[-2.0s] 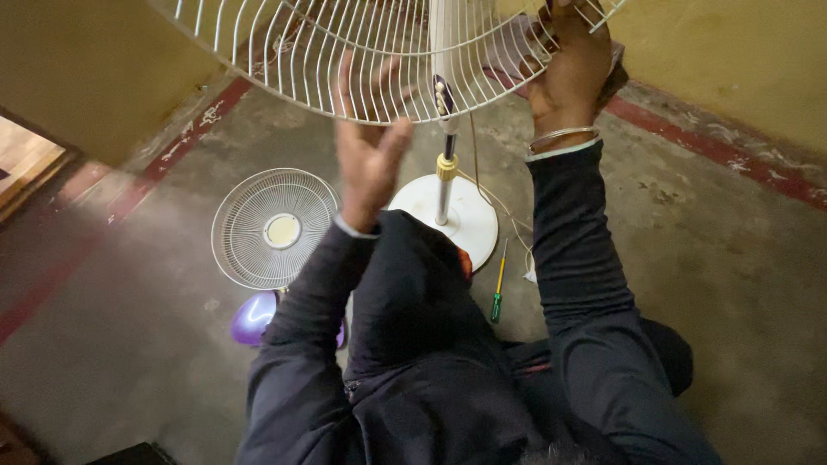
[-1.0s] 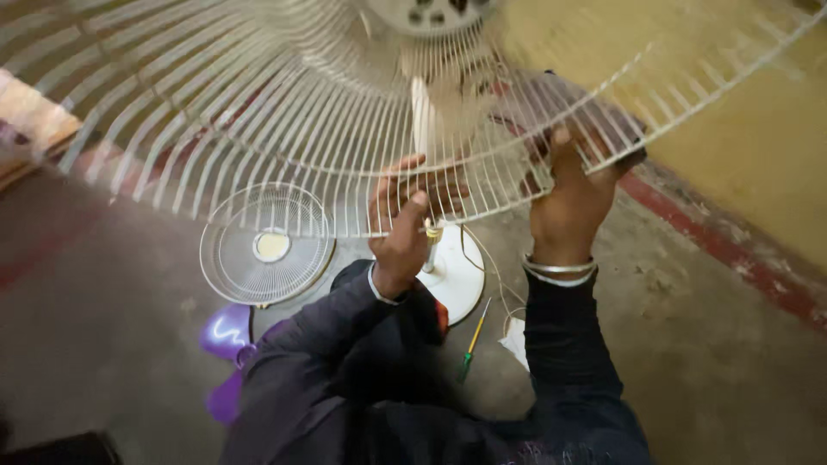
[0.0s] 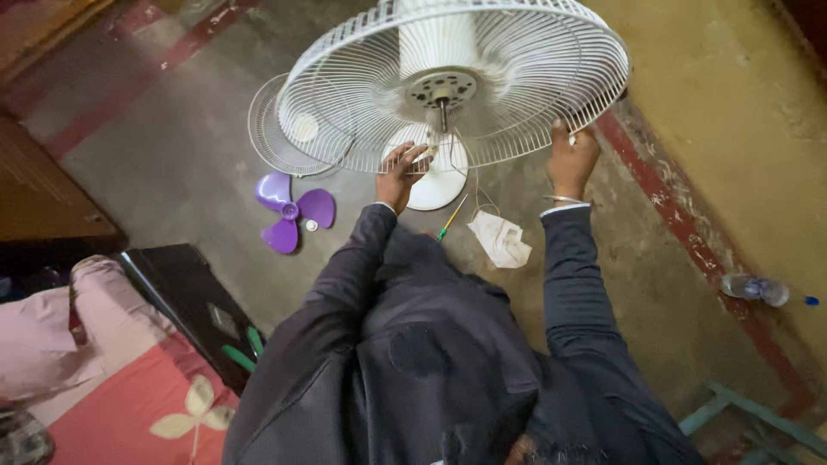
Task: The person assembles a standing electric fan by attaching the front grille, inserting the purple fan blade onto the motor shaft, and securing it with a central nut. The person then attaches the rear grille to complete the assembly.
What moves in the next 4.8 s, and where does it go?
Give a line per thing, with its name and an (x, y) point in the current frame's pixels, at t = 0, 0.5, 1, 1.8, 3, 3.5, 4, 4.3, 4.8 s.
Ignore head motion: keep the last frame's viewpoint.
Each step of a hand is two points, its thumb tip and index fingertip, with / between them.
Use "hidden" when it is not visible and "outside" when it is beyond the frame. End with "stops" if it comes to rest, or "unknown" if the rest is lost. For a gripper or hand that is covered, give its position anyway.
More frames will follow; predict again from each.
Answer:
white standing fan head with rear wire grille: (450, 78) (478, 74) (484, 78) (496, 86) (503, 84) (505, 82) (509, 86) stops
white plastic grille lock nut: (571, 138) (571, 145) (574, 135) (553, 153) (493, 84) (492, 78) (497, 87) (499, 84) (504, 83)
left hand: (418, 165)/(419, 144) (414, 152)/(417, 137) (384, 139)/(388, 133) (389, 136)/(392, 130) (391, 136)/(395, 130) (394, 139)/(397, 132) (397, 139)/(400, 132) stops
right hand: (559, 120)/(562, 135) (560, 128)/(559, 137) (564, 119)/(569, 114) (542, 154)/(559, 145) (476, 94)/(509, 83) (461, 110)/(518, 77) (467, 118)/(517, 96) (482, 85)/(512, 83) (492, 85)/(492, 101)

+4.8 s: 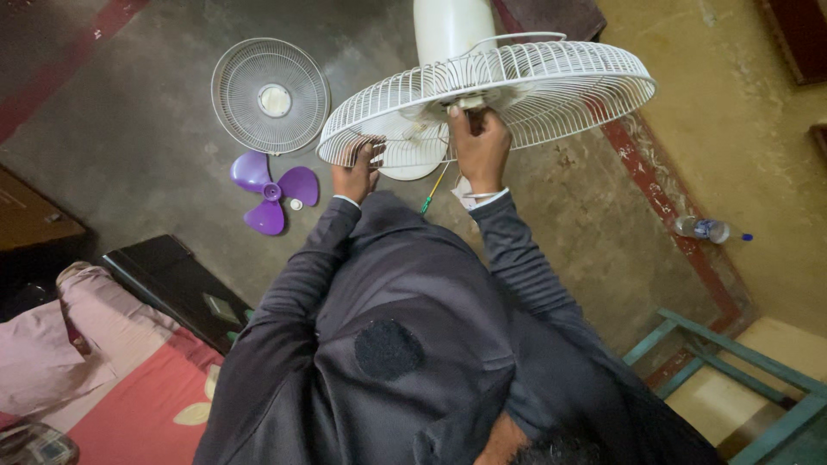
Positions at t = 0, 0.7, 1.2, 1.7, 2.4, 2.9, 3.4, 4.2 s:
right hand: (457, 107)/(459, 118) (489, 100)/(450, 117) (473, 101)/(462, 111) (457, 104)/(474, 108) (484, 107)/(443, 116) (473, 96)/(449, 115) (457, 110)/(463, 113) (486, 104)/(450, 115)

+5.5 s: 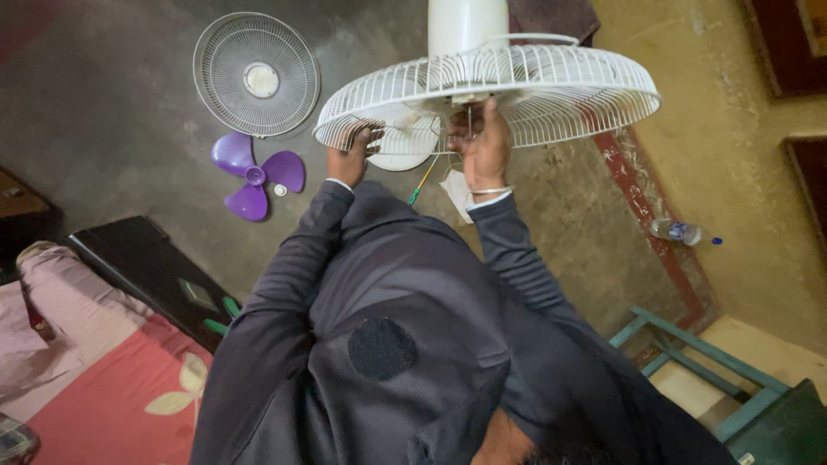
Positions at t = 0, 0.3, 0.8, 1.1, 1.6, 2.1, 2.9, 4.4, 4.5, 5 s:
white standing fan head with rear wire grille: (483, 88) (487, 82) (490, 86) (489, 86) (490, 87) (487, 88) (485, 85) (485, 106) (485, 104) (521, 165)
white plastic grille lock nut: (469, 98) (473, 94) (474, 97) (473, 96) (476, 96) (471, 100) (471, 97) (472, 116) (471, 113) (500, 156)
left hand: (366, 131)/(370, 122) (367, 131)/(370, 121) (370, 130)/(374, 121) (369, 129)/(372, 121) (370, 129)/(373, 120) (368, 134)/(371, 125) (369, 136)/(373, 128) (368, 139)/(371, 131) (368, 138)/(372, 130) (396, 159)/(400, 145)
right hand: (490, 101)/(462, 106) (468, 93)/(462, 107) (502, 96)/(459, 110) (498, 95)/(462, 104) (499, 99)/(454, 106) (482, 93)/(469, 107) (499, 95)/(455, 107) (478, 114)/(457, 122) (480, 115)/(460, 122) (520, 157)/(497, 149)

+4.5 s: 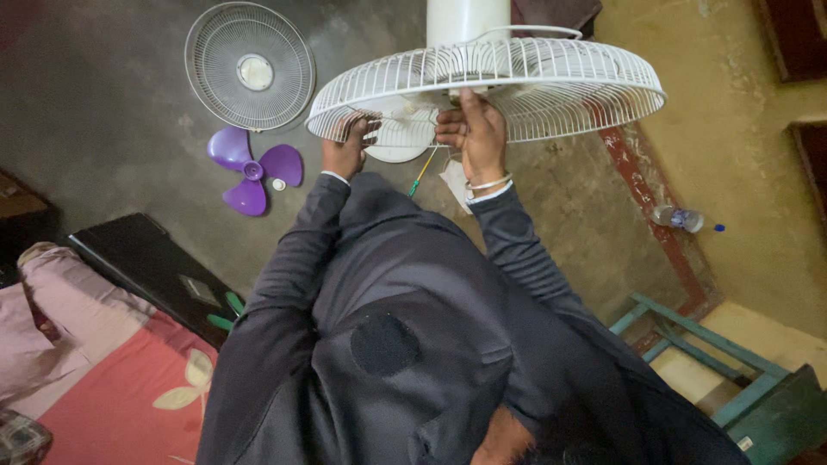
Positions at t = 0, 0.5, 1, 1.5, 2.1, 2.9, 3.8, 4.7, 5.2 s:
white standing fan head with rear wire grille: (482, 80) (523, 143) (514, 167) (509, 158) (473, 159) (466, 154) (466, 116) (462, 131) (467, 129)
white plastic grille lock nut: (467, 92) (498, 135) (487, 148) (488, 139) (465, 136) (451, 128) (473, 126) stops
left hand: (362, 124)/(366, 115) (393, 144)/(395, 129) (385, 143)/(388, 133) (389, 108)/(400, 103) (388, 69)/(395, 71) (374, 69)/(382, 64) (374, 55)/(394, 39) (358, 40)/(390, 38) (363, 38)/(392, 34)
right hand: (475, 93)/(455, 102) (520, 135)/(496, 129) (509, 155)/(490, 143) (504, 151)/(480, 141) (480, 151)/(461, 131) (462, 144)/(444, 125) (462, 118)/(477, 129) (462, 127)/(468, 136) (479, 144)/(455, 121)

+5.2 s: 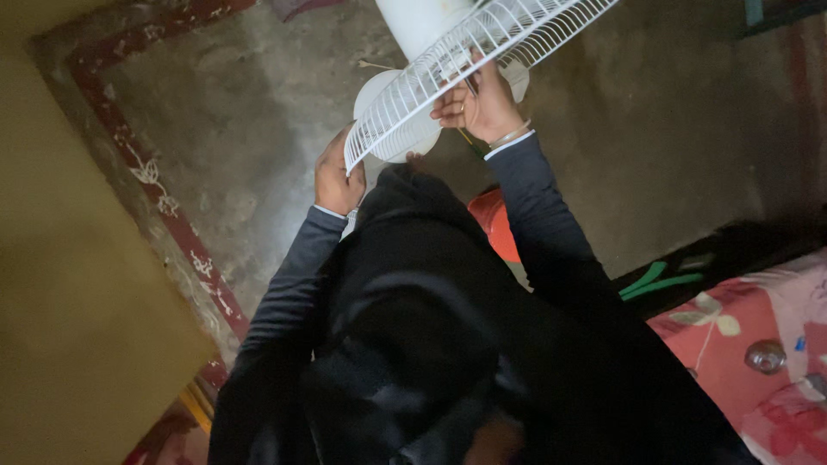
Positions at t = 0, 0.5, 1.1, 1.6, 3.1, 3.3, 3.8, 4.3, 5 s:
white standing fan head with rear wire grille: (465, 62) (467, 50) (466, 42) (465, 47) (464, 48) (469, 46) stops
white plastic grille lock nut: (459, 66) (461, 57) (459, 51) stops
right hand: (482, 54)/(448, 80) (471, 42)/(464, 59) (478, 38)/(452, 70) (444, 69)/(470, 45) (446, 70)/(479, 47) (446, 71)/(480, 44) (452, 68)/(485, 54) (451, 66)/(475, 50) (451, 62)/(466, 50)

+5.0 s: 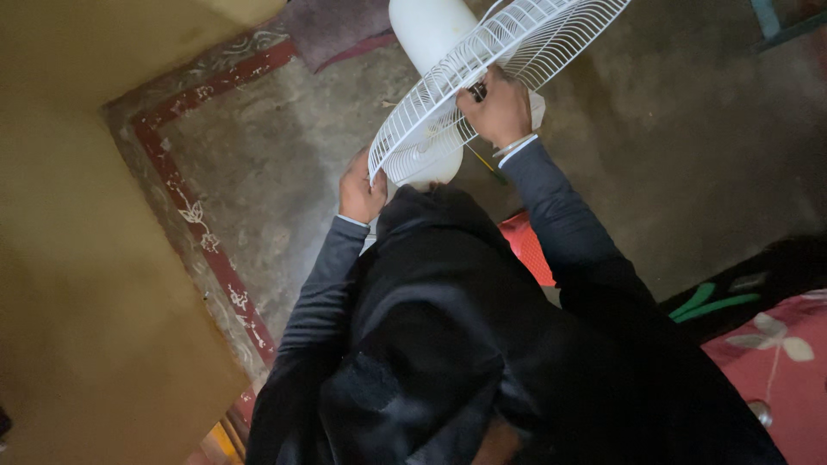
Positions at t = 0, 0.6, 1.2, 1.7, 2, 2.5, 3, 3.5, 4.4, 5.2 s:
white standing fan head with rear wire grille: (481, 71) (477, 62) (483, 65) (484, 64) (484, 66) (480, 62) (468, 58) (475, 47) (528, 57) (524, 63)
white plastic grille lock nut: (473, 79) (464, 78) (466, 80) (462, 81) (462, 84) (458, 78) (450, 75) (457, 68) (475, 59) (473, 63)
left hand: (377, 168)/(378, 140) (371, 169)/(373, 141) (370, 169)/(371, 141) (367, 169)/(368, 144) (367, 168)/(367, 143) (363, 166)/(363, 142) (360, 163)/(358, 142) (378, 157)/(358, 129) (417, 99)/(419, 59) (405, 94)/(416, 56)
right hand: (461, 90)/(474, 78) (472, 68)/(457, 81) (472, 76)/(462, 88) (472, 74)/(458, 87) (472, 72)/(460, 86) (476, 60)/(456, 88) (467, 61)/(448, 85) (451, 82)/(471, 71) (466, 60)/(469, 79) (469, 62)/(466, 81)

